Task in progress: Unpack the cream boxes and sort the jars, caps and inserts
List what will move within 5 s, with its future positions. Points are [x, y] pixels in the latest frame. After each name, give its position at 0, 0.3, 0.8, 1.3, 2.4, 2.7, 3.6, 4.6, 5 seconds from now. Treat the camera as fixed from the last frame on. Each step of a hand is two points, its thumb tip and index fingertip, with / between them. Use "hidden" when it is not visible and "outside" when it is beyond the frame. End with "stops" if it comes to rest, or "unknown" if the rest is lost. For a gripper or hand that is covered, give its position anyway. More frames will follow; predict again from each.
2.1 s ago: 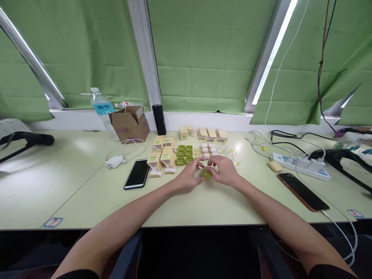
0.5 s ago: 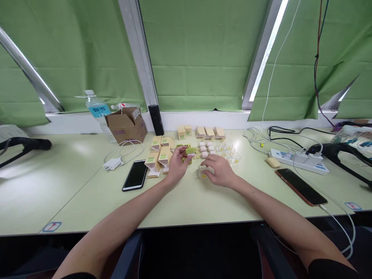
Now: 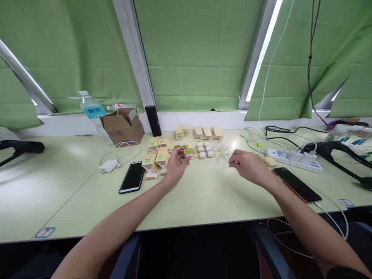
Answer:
green plastic insert: [188, 151] [189, 152] [189, 151] [191, 157] [191, 161] [191, 161] [194, 161] [187, 157] [187, 157]
pale pink cap: [189, 157] [190, 156] [191, 156] hidden [197, 163] [196, 162] [199, 160] [210, 158] [210, 159]
left hand: [192, 156]/[186, 150] [192, 156]/[187, 150] [192, 155]/[187, 151] [196, 159]/[192, 158] [194, 162]/[195, 161] [192, 162]/[194, 162] [197, 169]/[197, 158] [189, 162]/[188, 152] [189, 163]/[188, 153]
right hand: [232, 162]/[231, 168] [243, 166]/[241, 171] [238, 151]/[234, 151] [197, 163]/[190, 160] [197, 166]/[192, 159] [196, 165]/[192, 160] [199, 163]/[196, 158] [214, 160]/[210, 158] [214, 160]/[211, 158]

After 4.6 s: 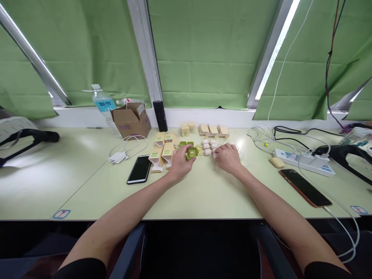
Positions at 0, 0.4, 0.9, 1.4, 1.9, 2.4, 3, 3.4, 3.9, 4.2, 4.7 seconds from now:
green plastic insert: [192, 153] [192, 153] [193, 154] [200, 157] [202, 158] stops
left hand: [194, 158]/[193, 148] [194, 159]/[194, 149] [195, 159]/[195, 149] [200, 163]/[200, 147] [204, 166]/[199, 153] [201, 158]/[197, 158] [203, 161]/[197, 161] [203, 161]/[198, 161] [202, 159]/[198, 160] [201, 159]/[198, 157] [204, 165]/[203, 154]
right hand: [219, 158]/[215, 155] [219, 158]/[216, 156] [211, 157]/[208, 151] [203, 163]/[200, 150] [204, 164]/[200, 152] [205, 163]/[201, 151] [201, 164]/[200, 153] [200, 165]/[200, 154] [201, 164]/[200, 152] [200, 164]/[201, 154] [203, 163]/[200, 157]

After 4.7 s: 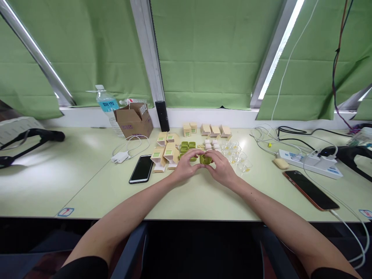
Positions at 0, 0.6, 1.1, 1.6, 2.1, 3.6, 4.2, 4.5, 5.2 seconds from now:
green plastic insert: [206, 160] [204, 162] [197, 159] [191, 166] stops
left hand: [206, 165]/[205, 154] [206, 168]/[208, 158] [198, 164]/[199, 157] [190, 170]/[193, 163] [189, 171]/[191, 166] [190, 167]/[187, 174] [191, 166]/[189, 172] [191, 166]/[190, 171] [183, 134]/[185, 126]
right hand: [205, 163]/[202, 157] [208, 161]/[203, 163] [212, 155]/[210, 156] [208, 159]/[208, 163] [206, 158]/[206, 162] [209, 155]/[207, 159] [209, 181]/[211, 184] stops

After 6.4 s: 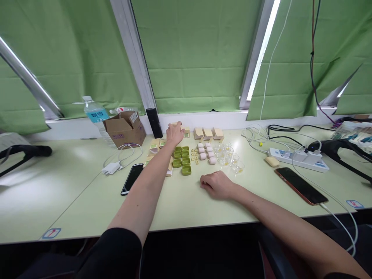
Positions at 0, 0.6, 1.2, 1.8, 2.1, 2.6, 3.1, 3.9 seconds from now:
cream cardboard box: [180, 128] [190, 161] [190, 173] [196, 170] [195, 172] [194, 176] [195, 177] [198, 182]
left hand: [184, 129]/[181, 125] [189, 165]/[182, 146] [187, 169]/[192, 162] [196, 182]/[194, 161] [195, 183]/[194, 163] [196, 185]/[194, 164] [197, 186]/[194, 164] [196, 190]/[201, 175]
right hand: [204, 185]/[205, 187] [206, 160]/[206, 161] [196, 175]/[192, 163] [196, 175]/[195, 167] [197, 174]/[196, 165] [198, 179]/[191, 166] [198, 180]/[191, 166] [203, 158]/[206, 156]

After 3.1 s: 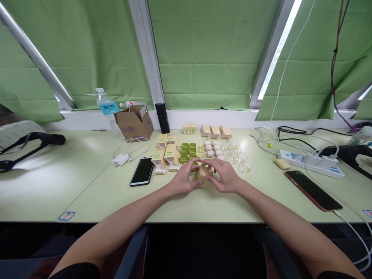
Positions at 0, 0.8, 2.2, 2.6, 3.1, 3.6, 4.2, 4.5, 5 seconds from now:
cream cardboard box: [203, 173] [206, 178] [205, 177] [204, 177] [202, 172] [193, 159] [197, 159] [202, 165] [211, 156]
clear cup with green insert: hidden hidden [204, 175] [204, 175] [212, 163] [210, 168] [209, 175] stops
left hand: [203, 182]/[202, 161] [203, 186]/[208, 172] [204, 186]/[199, 170] [203, 186]/[199, 171] [202, 181]/[198, 166] [194, 165]/[184, 152] [190, 159]/[189, 150] [193, 162]/[197, 152] [198, 170]/[197, 155]
right hand: [205, 177]/[200, 162] [212, 155]/[214, 153] [211, 168]/[215, 173] [206, 172]/[204, 174] [215, 158]/[214, 160] [214, 163]/[212, 165] [210, 163]/[204, 159] [210, 167]/[201, 158] [212, 162]/[210, 151]

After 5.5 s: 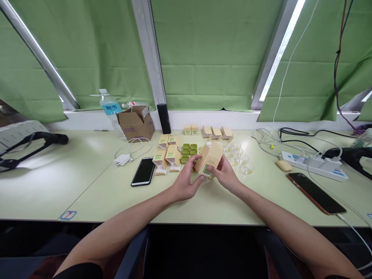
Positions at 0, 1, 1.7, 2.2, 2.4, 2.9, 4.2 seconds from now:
cream cardboard box: [210, 160] [208, 158] [209, 157] [207, 158] [206, 159] [208, 161] [197, 151]
left hand: [204, 176]/[201, 156] [201, 177]/[201, 156] [203, 175]/[201, 157] [199, 170]/[200, 159] [203, 176]/[200, 159] [201, 170]/[202, 166] [191, 154]/[189, 159]
right hand: [207, 165]/[209, 154] [209, 165]/[210, 156] [208, 164]/[211, 157] [206, 166]/[211, 158] [206, 166]/[212, 157] [207, 164]/[214, 154] [209, 162]/[209, 162]

